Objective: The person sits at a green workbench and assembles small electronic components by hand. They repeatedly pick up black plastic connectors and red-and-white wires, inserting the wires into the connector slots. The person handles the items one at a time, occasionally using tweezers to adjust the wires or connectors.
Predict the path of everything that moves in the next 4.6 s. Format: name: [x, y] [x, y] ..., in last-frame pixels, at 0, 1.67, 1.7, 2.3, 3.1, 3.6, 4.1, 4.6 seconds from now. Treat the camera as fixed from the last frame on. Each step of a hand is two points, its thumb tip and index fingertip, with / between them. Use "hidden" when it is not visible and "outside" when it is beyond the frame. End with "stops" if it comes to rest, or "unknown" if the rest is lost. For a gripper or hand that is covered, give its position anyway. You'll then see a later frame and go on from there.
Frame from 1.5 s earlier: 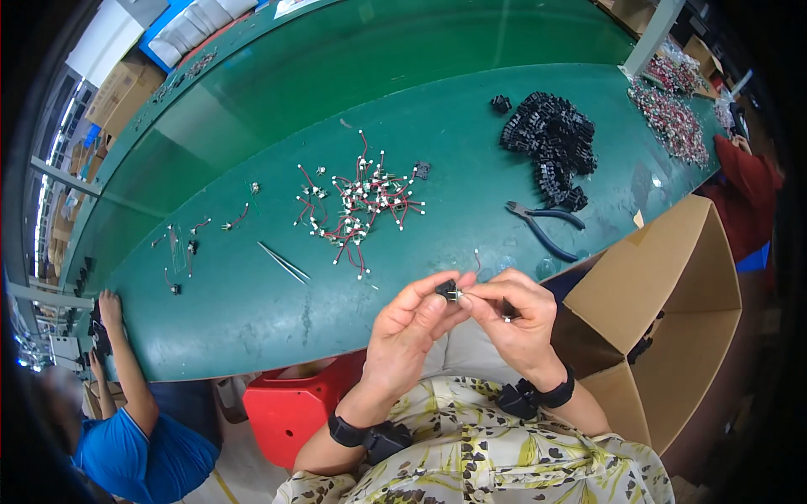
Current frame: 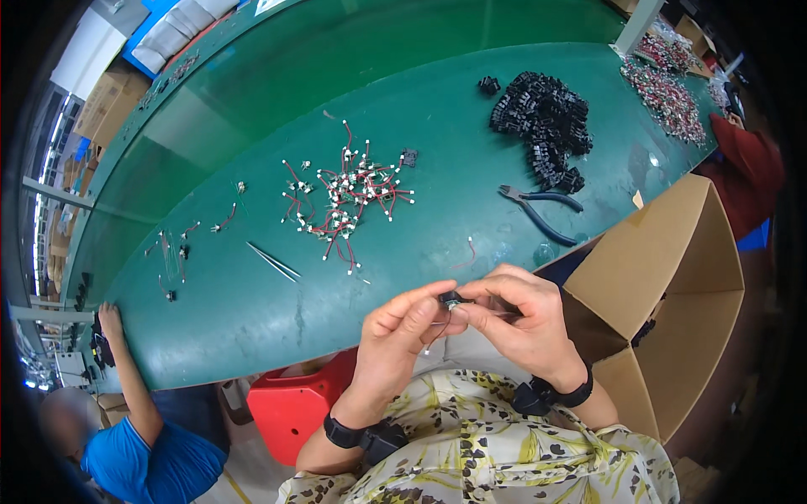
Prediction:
metal tweezers: [502, 314] hidden hidden [425, 159] [476, 248] [419, 188] [438, 167] [465, 179]
black plastic connector: [449, 299] [161, 306] stops
red wire with white ends: [451, 309] hidden hidden [157, 303] stops
black plastic connector: [409, 157] [409, 157] [409, 157] [403, 158] [398, 297] [391, 290] [376, 279] [370, 247]
red wire with white ends: hidden hidden hidden hidden hidden [397, 188] [396, 195] [419, 198]
left hand: [441, 310]/[447, 279] [209, 304]/[171, 289] [215, 303]/[171, 287] [449, 295]/[448, 268] [398, 302]/[417, 268] [393, 299]/[411, 267] [384, 290]/[395, 261] [385, 256]/[389, 224]
right hand: [464, 312]/[463, 288] [501, 258]/[499, 236] [512, 233]/[511, 211] [426, 175]/[412, 147] [456, 265]/[441, 238] [412, 199]/[414, 185] [425, 193]/[425, 194] [438, 198]/[441, 197]

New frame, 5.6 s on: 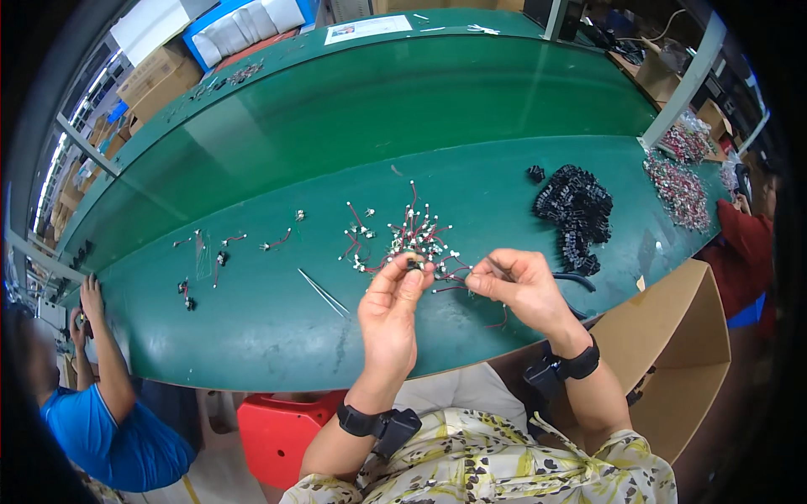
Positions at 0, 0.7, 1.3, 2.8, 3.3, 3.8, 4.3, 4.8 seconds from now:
metal tweezers: [497, 268] [502, 281] [509, 324] [533, 375] [525, 380] [528, 379] [523, 364] [489, 354]
black plastic connector: [414, 265] [421, 293] [440, 311] [477, 341] [482, 347] [479, 365] [481, 347] [473, 347]
red wire with white ends: [454, 273] [449, 292] [471, 321] [492, 348] [491, 351] [485, 367] [486, 377] [480, 375]
left hand: [415, 274]/[413, 256] [426, 301]/[418, 281] [433, 316]/[440, 296] [464, 355]/[477, 325] [477, 365]/[481, 334] [475, 380]/[478, 350] [472, 359]/[481, 333] [472, 359]/[475, 336]
right hand: [471, 280]/[476, 283] [478, 288]/[473, 298] [476, 351]/[479, 305] [497, 356]/[501, 347] [498, 358]/[501, 351] [492, 367]/[496, 362] [494, 359]/[495, 341] [502, 363]/[502, 351]

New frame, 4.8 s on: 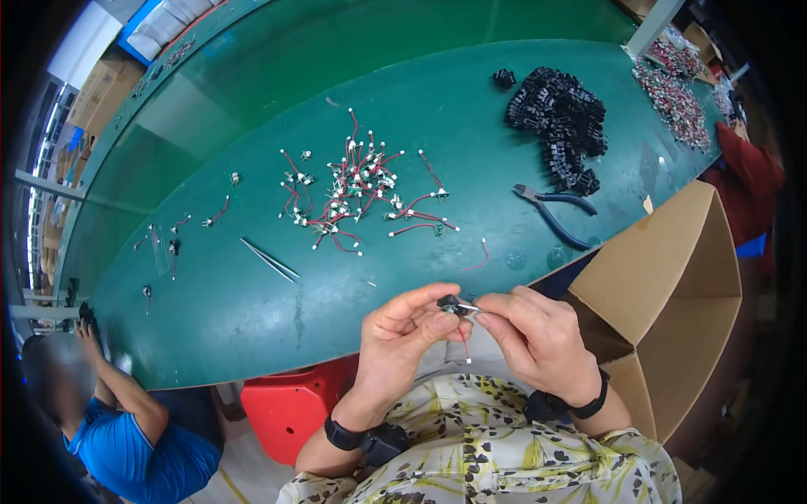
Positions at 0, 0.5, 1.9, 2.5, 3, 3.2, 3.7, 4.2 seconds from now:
metal tweezers: [469, 309] [467, 306] [498, 268] [506, 80] [485, 237] [464, 280] [473, 304] [485, 311]
black plastic connector: [448, 302] [446, 300] [238, 291] [157, 350] stops
red wire with white ends: [463, 335] [464, 329] [259, 310] [153, 335] stops
black plastic connector: [501, 78] [501, 78] [501, 78] [478, 159] [443, 264] [427, 301] [429, 343] [428, 324]
black plastic connector: [507, 81] [507, 81] [507, 81] [488, 158] [456, 260] [439, 300] [435, 346] [440, 323]
left hand: [449, 317]/[451, 286] [452, 316]/[453, 287] [254, 303]/[239, 286] [475, 310]/[476, 285] [405, 268]/[435, 237] [409, 295]/[430, 264] [420, 336]/[450, 306] [426, 326]/[443, 294]
right hand: [488, 319]/[485, 305] [486, 315]/[480, 298] [479, 282]/[483, 258] [512, 90]/[510, 68] [465, 284]/[435, 244] [449, 319]/[424, 280] [455, 339]/[432, 316] [451, 335]/[436, 302]

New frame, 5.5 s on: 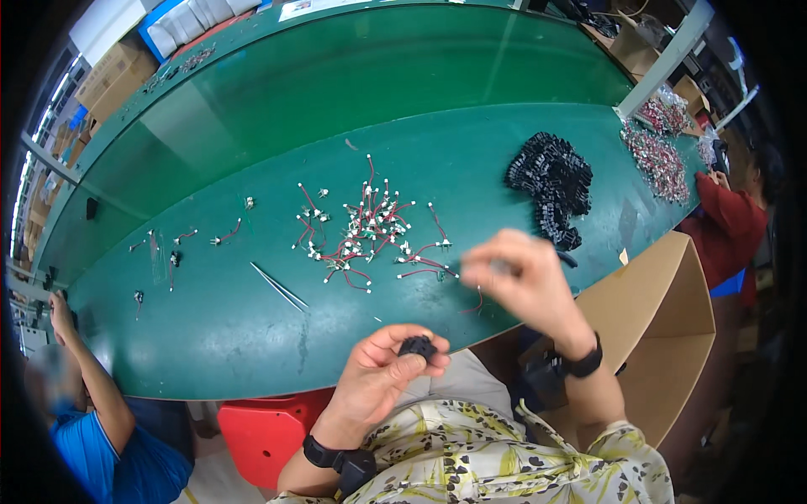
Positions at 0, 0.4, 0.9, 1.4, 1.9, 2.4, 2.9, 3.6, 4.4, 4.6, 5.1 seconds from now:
metal tweezers: [497, 267] [466, 237] [492, 324] [515, 363] [509, 333] [513, 333] [523, 389] [498, 392] [493, 395] [514, 372] [464, 365]
black plastic connector: [420, 346] [409, 332] [433, 345] [440, 358] [445, 345] [447, 345] [459, 380] [459, 368] [472, 382] [471, 376] [459, 360]
red wire with white ends: [439, 224] [443, 227] [483, 326] [489, 358] [469, 349] [472, 351] [480, 375] [472, 367] [493, 401] [475, 398] [480, 386]
black plastic connector: [409, 349] hidden hidden hidden hidden hidden hidden hidden [450, 381] [432, 375] [426, 368]
left hand: [416, 361]/[427, 334] [423, 348]/[423, 317] [445, 351]/[432, 316] [452, 362]/[438, 329] [451, 357]/[440, 323] [456, 357]/[442, 322] [449, 385]/[449, 346] [459, 389]/[456, 350] [469, 383]/[476, 365] [456, 379]/[458, 353] [453, 376]/[454, 350]
right hand: [470, 282]/[471, 261] [464, 247]/[474, 236] [470, 344]/[454, 335] [473, 364]/[468, 351] [479, 344]/[466, 341] [482, 348]/[470, 344] [483, 375]/[486, 363] [466, 376]/[468, 364] [489, 382]/[470, 360] [502, 380]/[499, 349] [493, 373]/[483, 355]

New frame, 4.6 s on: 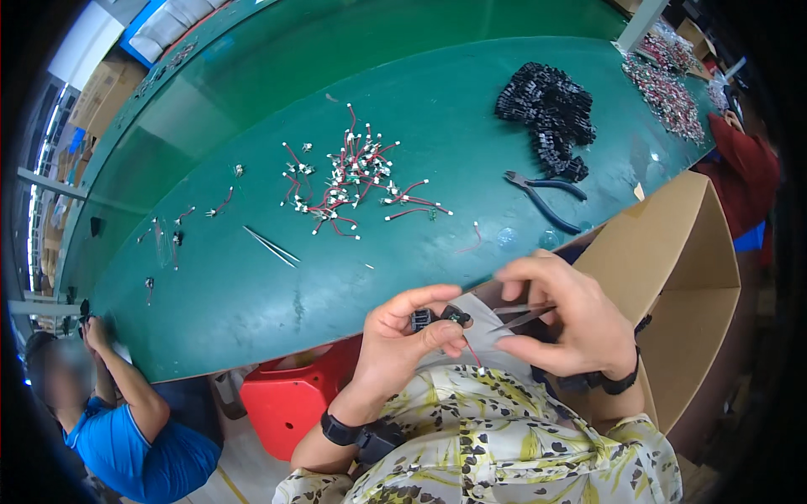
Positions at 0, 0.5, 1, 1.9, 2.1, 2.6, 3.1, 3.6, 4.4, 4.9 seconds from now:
metal tweezers: [518, 315] [463, 309] [460, 305] [457, 309] [455, 298] [461, 300] [446, 306] [466, 287] [459, 297] [447, 226]
black plastic connector: [455, 316] [442, 310] [442, 303] [448, 308] [439, 297] [431, 302] [430, 305] [339, 291] [137, 275] [137, 275]
red wire with white ends: [469, 345] [475, 339] [478, 325] [409, 330] [413, 326] [430, 308] [430, 311] [264, 307] [136, 288] [136, 288]
black plastic connector: [421, 320] [413, 318] [414, 315] hidden hidden [393, 317] [389, 325] [401, 313] [423, 294] [411, 289]
left hand: [457, 327]/[458, 298] [452, 323]/[451, 294] [453, 313]/[449, 289] [449, 318]/[442, 298] [449, 310]/[441, 286] [442, 323]/[426, 292] [439, 323]/[428, 295] [341, 295]/[329, 277] [389, 282]/[433, 254] [420, 302]/[420, 275]
right hand: [506, 326]/[498, 289] [498, 318]/[482, 296] [478, 315]/[472, 293] [473, 314]/[466, 299] [473, 307]/[466, 291] [463, 313]/[456, 290] [459, 311]/[456, 297] [453, 300]/[455, 280] [437, 317]/[430, 273] [439, 233]/[438, 212]

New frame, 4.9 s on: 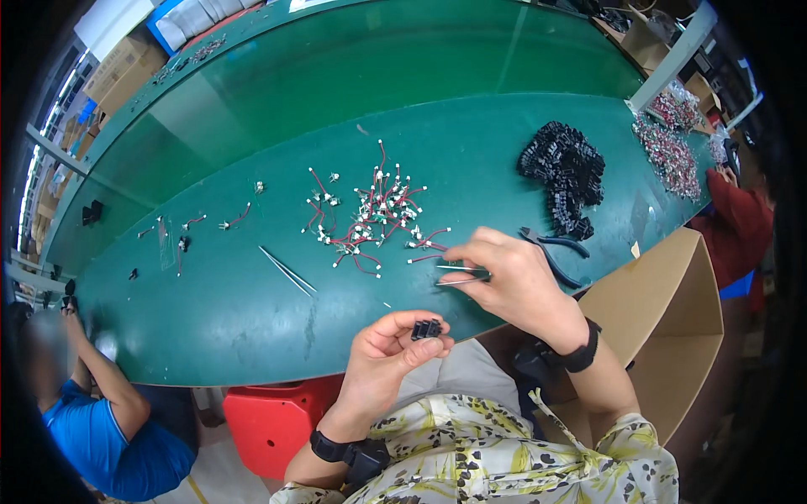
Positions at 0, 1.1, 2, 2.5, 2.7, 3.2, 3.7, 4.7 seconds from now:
metal tweezers: [464, 275] [515, 308] [521, 357] [505, 368] [500, 376] [510, 359] [503, 374] [480, 349]
black plastic connector: [426, 330] [441, 329] [450, 335] [452, 341] [456, 349] [462, 350] [455, 356] [450, 350]
red wire with white ends: [429, 257] [486, 313] [499, 344] [493, 349] [479, 353] [496, 349] [480, 375] [480, 366]
left hand: [434, 343]/[434, 317] [458, 344]/[447, 313] [458, 356]/[456, 315] [462, 363]/[460, 323] [465, 370]/[466, 333] [466, 365]/[478, 336] [464, 358]/[479, 346] [465, 361]/[467, 335]
right hand: [457, 281]/[457, 261] [490, 325]/[477, 324] [486, 350]/[489, 337] [495, 353]/[488, 343] [498, 359]/[487, 350] [475, 366]/[473, 337] [496, 373]/[485, 347] [506, 358]/[499, 342]

